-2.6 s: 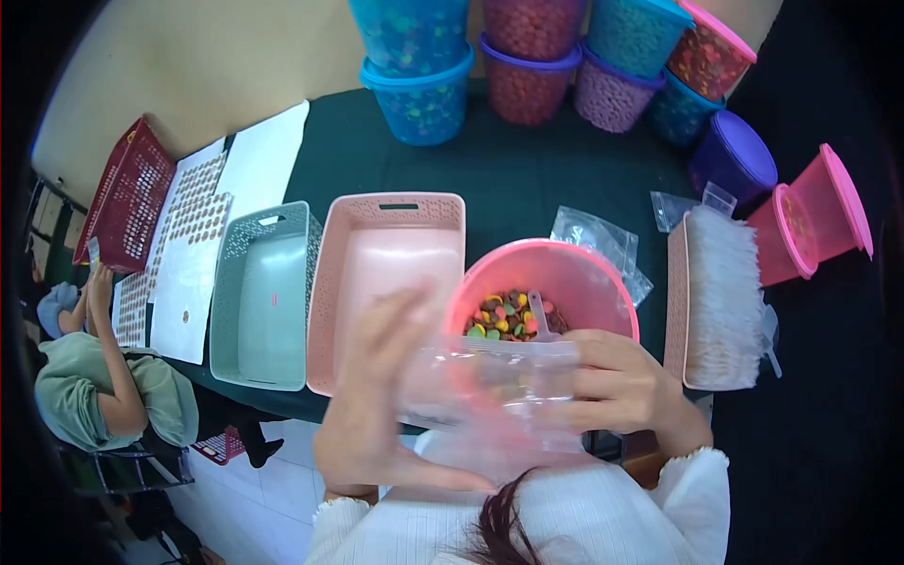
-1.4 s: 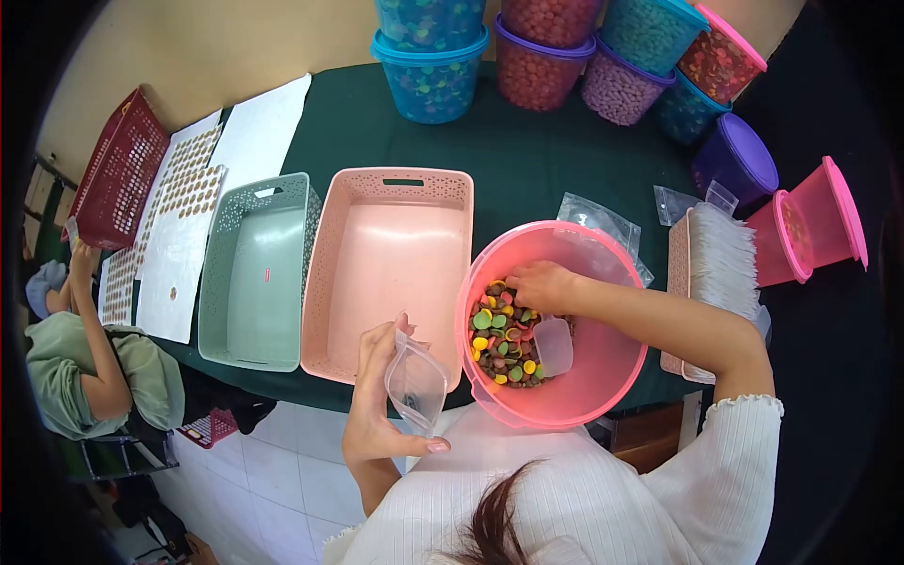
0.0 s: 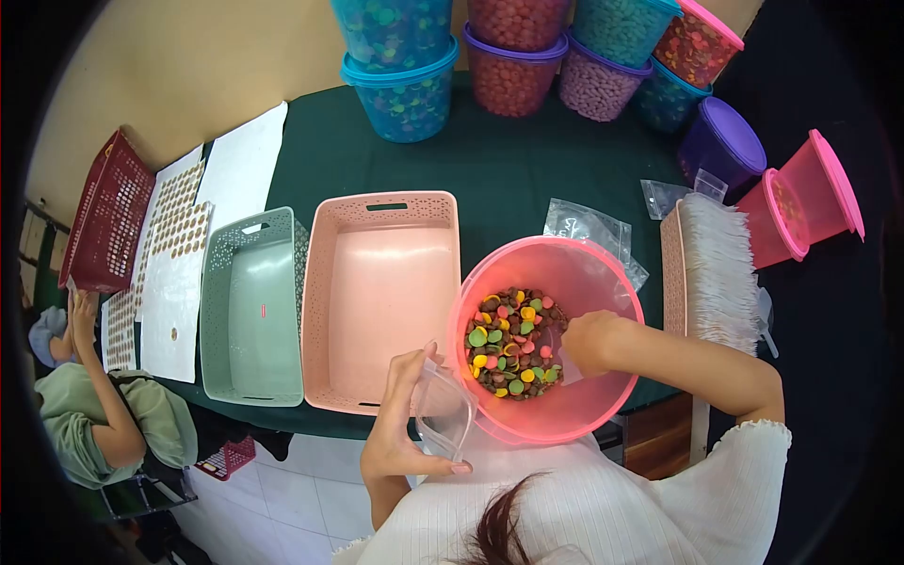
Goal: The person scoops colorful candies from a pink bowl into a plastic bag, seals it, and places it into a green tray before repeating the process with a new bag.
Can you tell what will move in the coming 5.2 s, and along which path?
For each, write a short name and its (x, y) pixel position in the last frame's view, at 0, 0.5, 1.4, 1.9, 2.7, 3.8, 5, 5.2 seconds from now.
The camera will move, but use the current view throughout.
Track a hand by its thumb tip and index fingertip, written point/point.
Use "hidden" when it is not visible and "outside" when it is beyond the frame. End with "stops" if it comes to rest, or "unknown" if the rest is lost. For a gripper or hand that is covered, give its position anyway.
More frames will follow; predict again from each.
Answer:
clear zip bag: (444, 412) (447, 401) (445, 402) (352, 443) (549, 342) (354, 452) (381, 425) (332, 437)
translucent plastic scoop: (568, 362) (535, 326) (523, 330) (525, 337) (686, 330) (574, 347) (519, 313) (545, 316)
left hand: (468, 471)/(428, 349) (470, 462)/(440, 338) (471, 472)/(435, 338) (301, 501)/(237, 364) (575, 386)/(547, 283) (393, 496)/(332, 374) (424, 492)/(350, 355) (290, 562)/(242, 354)
right hand: (594, 370)/(581, 357) (578, 346)/(565, 328) (549, 345)/(535, 320) (567, 340)/(550, 312) (690, 335)/(668, 285) (587, 342)/(581, 328) (557, 323)/(547, 291) (593, 324)/(574, 288)

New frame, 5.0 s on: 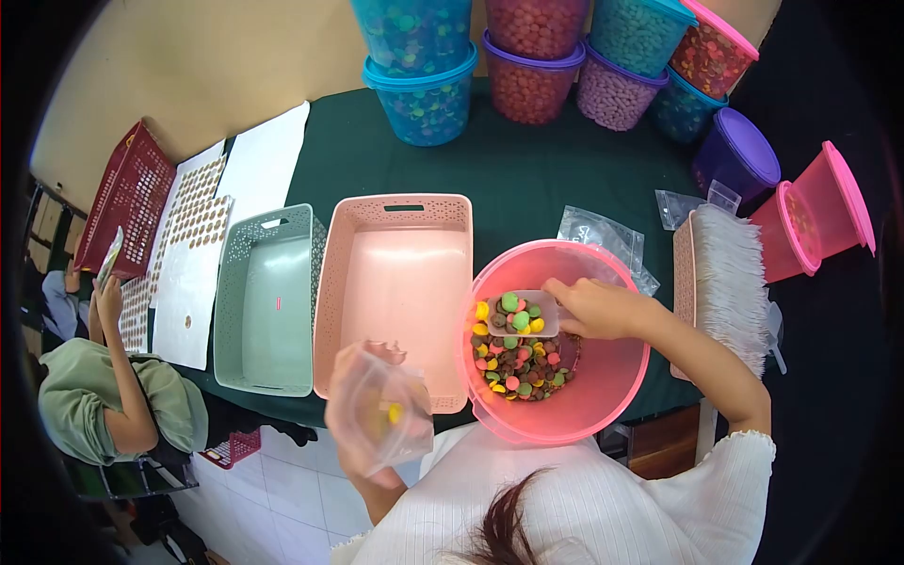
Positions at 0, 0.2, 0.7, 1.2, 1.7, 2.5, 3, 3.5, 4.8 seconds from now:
clear zip bag: (384, 412) (339, 417) (542, 334) (547, 336) (511, 330) (481, 358) (556, 387) (557, 403) (453, 451)
translucent plastic scoop: (525, 314) (551, 314) (639, 296) (629, 307) (647, 303) (554, 360) stops
left hand: (421, 480)/(359, 344) (281, 534)/(256, 336) (569, 375)/(535, 277) (573, 383)/(541, 283) (546, 385)/(514, 265) (375, 318)/(490, 282) (537, 363)/(558, 346) (572, 357)/(575, 345) (381, 458)/(391, 447)
right hand: (564, 326)/(556, 295) (597, 328)/(581, 291) (704, 307)/(676, 254) (698, 306)/(677, 267) (706, 324)/(691, 276) (585, 344)/(572, 312) (617, 354)/(591, 355) (595, 356)/(593, 349) (458, 453)/(445, 440)

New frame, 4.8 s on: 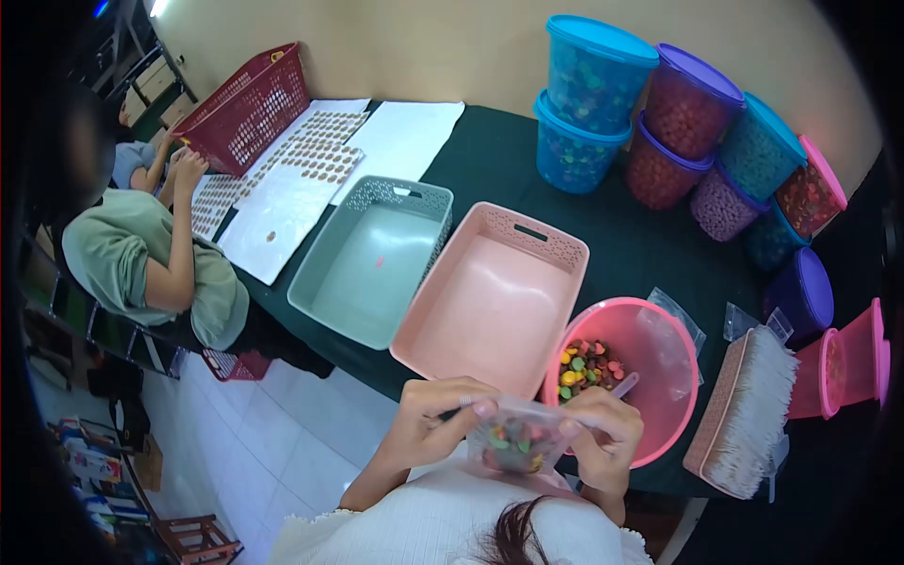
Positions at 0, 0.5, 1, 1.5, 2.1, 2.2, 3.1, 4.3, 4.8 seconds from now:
clear zip bag: (517, 441) (335, 278) (373, 267) (373, 267) (373, 267) (373, 267) (373, 267) hidden hidden
clear zip bag: hidden hidden hidden hidden (745, 462) (746, 463) (790, 401) (698, 407) (712, 415)
left hand: (490, 411)/(501, 406) (300, 237)/(311, 248) (433, 253)/(417, 289) (597, 377)/(571, 405) (616, 374)/(602, 399) (620, 377)/(606, 402) (693, 483)/(680, 483) (697, 350)/(722, 359) (727, 391)/(726, 363)
right hand: (560, 425)/(554, 411) (447, 368)/(459, 337) (493, 423)/(513, 400) (778, 485)/(782, 481) (747, 451)/(756, 438) (747, 455)/(757, 441) (822, 391)/(811, 395) (704, 387)/(732, 359) (726, 389)/(738, 377)

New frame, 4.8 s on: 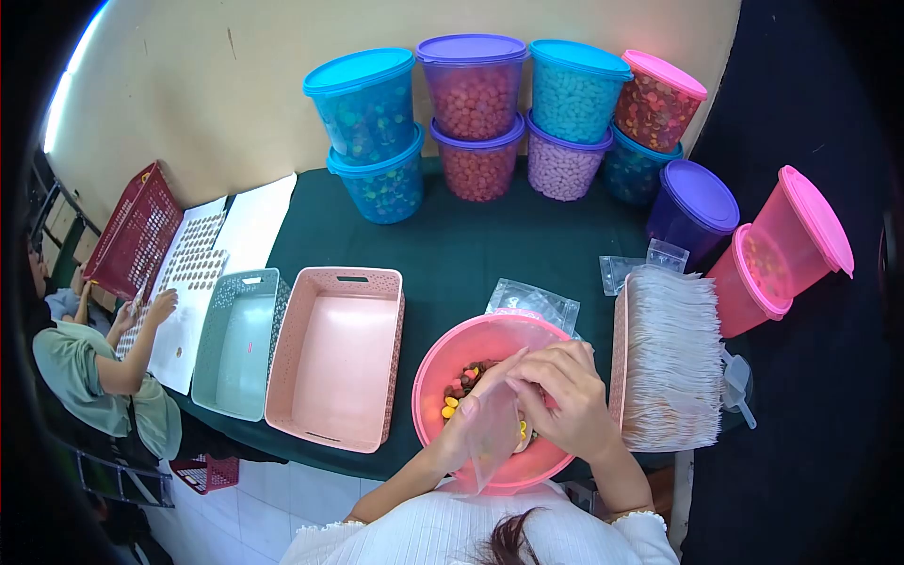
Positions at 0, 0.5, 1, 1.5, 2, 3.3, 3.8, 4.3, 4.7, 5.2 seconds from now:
translucent plastic scoop: (521, 428) (521, 428) (521, 428) (521, 428) (521, 428) (484, 407) (511, 397) (568, 355) (515, 369) (511, 370)
clear zip bag: (494, 421) (530, 364) (529, 372) (515, 456) (360, 450) (410, 440) (308, 446) (480, 387) (502, 391) (457, 367)
left hand: (470, 399)/(521, 351) (441, 477)/(478, 363) (463, 428)/(463, 411) (357, 482)/(421, 369) (290, 538)/(342, 376) (412, 487)/(418, 410) (320, 552)/(239, 384) (512, 428)/(461, 347) (532, 429)/(496, 351) (492, 398)/(438, 330)
right hand: (517, 384)/(521, 368) (601, 356)/(606, 352) (598, 366)/(603, 364) (589, 486)/(601, 478) (502, 386)/(471, 368) (501, 407)/(507, 403) (544, 378)/(547, 382) (611, 334)/(613, 339) (539, 384)/(554, 375) (549, 373)/(548, 348)

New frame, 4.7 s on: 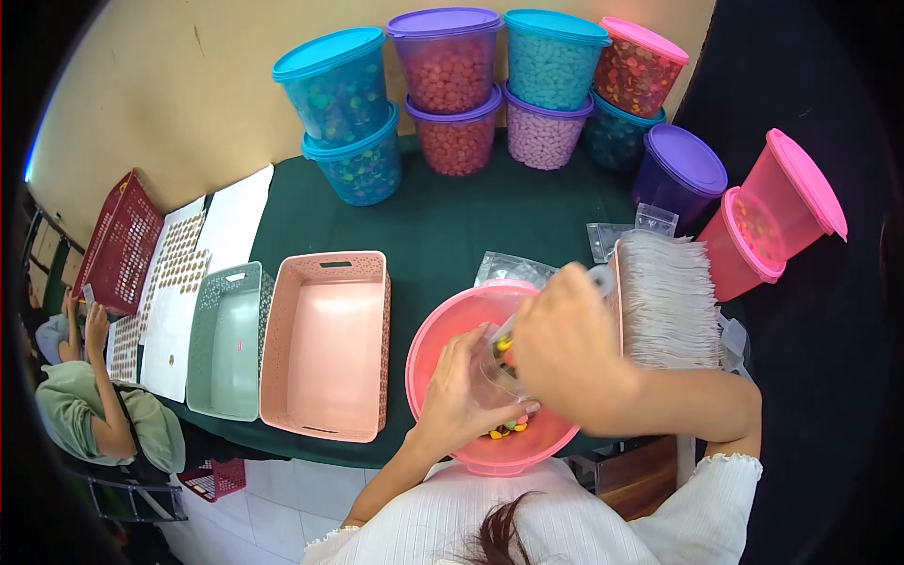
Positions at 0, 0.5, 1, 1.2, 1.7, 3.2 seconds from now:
translucent plastic scoop: (508, 343) (509, 343) (510, 393) (510, 407) (522, 406) hidden
clear zip bag: (497, 367) (448, 345) (459, 353) (458, 350) (449, 346) (454, 362)
left hand: (532, 406)/(487, 326) (487, 375)/(424, 308) (484, 385)/(432, 310) (483, 382)/(432, 310) (479, 373)/(428, 311) (484, 395)/(428, 322)
right hand: (536, 358)/(550, 348) (544, 345)/(541, 320) (496, 377)/(492, 369) (515, 379)/(506, 378) (538, 377)/(535, 378) (519, 396)/(519, 388)

